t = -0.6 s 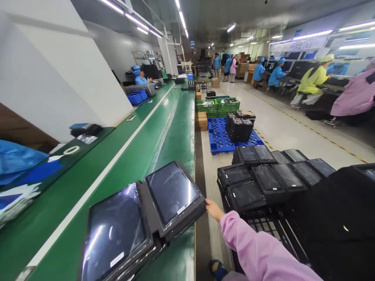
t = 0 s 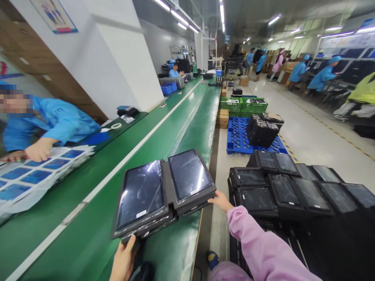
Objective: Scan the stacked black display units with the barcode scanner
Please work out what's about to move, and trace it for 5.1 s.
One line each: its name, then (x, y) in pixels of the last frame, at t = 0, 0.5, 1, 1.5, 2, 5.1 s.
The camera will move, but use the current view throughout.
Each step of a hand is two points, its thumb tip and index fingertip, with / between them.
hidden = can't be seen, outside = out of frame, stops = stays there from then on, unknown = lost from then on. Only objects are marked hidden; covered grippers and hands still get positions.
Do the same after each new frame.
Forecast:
tall stack of black trays with display units: (166, 194) (167, 192) (166, 192) (174, 186) (177, 186) (176, 179)
left hand: (134, 234)/(134, 232) (138, 232)/(136, 231) (137, 232)/(134, 232) (143, 233)/(137, 228) unknown

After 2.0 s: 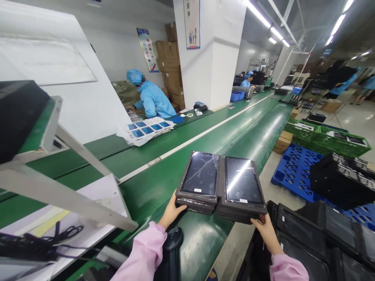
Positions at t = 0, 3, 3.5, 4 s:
tall stack of black trays with display units: (221, 186) (224, 179) stops

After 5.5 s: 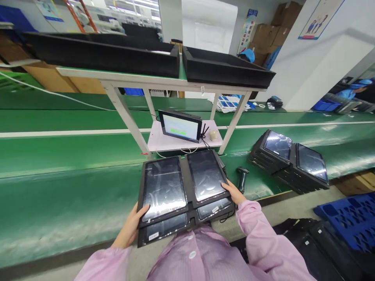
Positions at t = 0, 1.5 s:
left hand: (151, 204)/(149, 197) (144, 198)/(155, 198)

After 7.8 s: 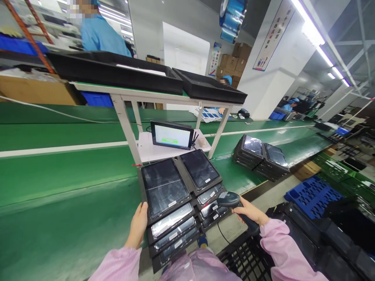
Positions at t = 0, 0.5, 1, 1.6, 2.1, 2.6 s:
black handheld barcode scanner: (236, 205) (234, 207) (236, 215) (224, 231) (194, 248) (200, 256)
right hand: (234, 210)/(230, 194) (234, 212)/(228, 195) (233, 219)/(230, 206) (220, 236)/(219, 217) (187, 258)/(190, 231) (193, 266)/(193, 240)

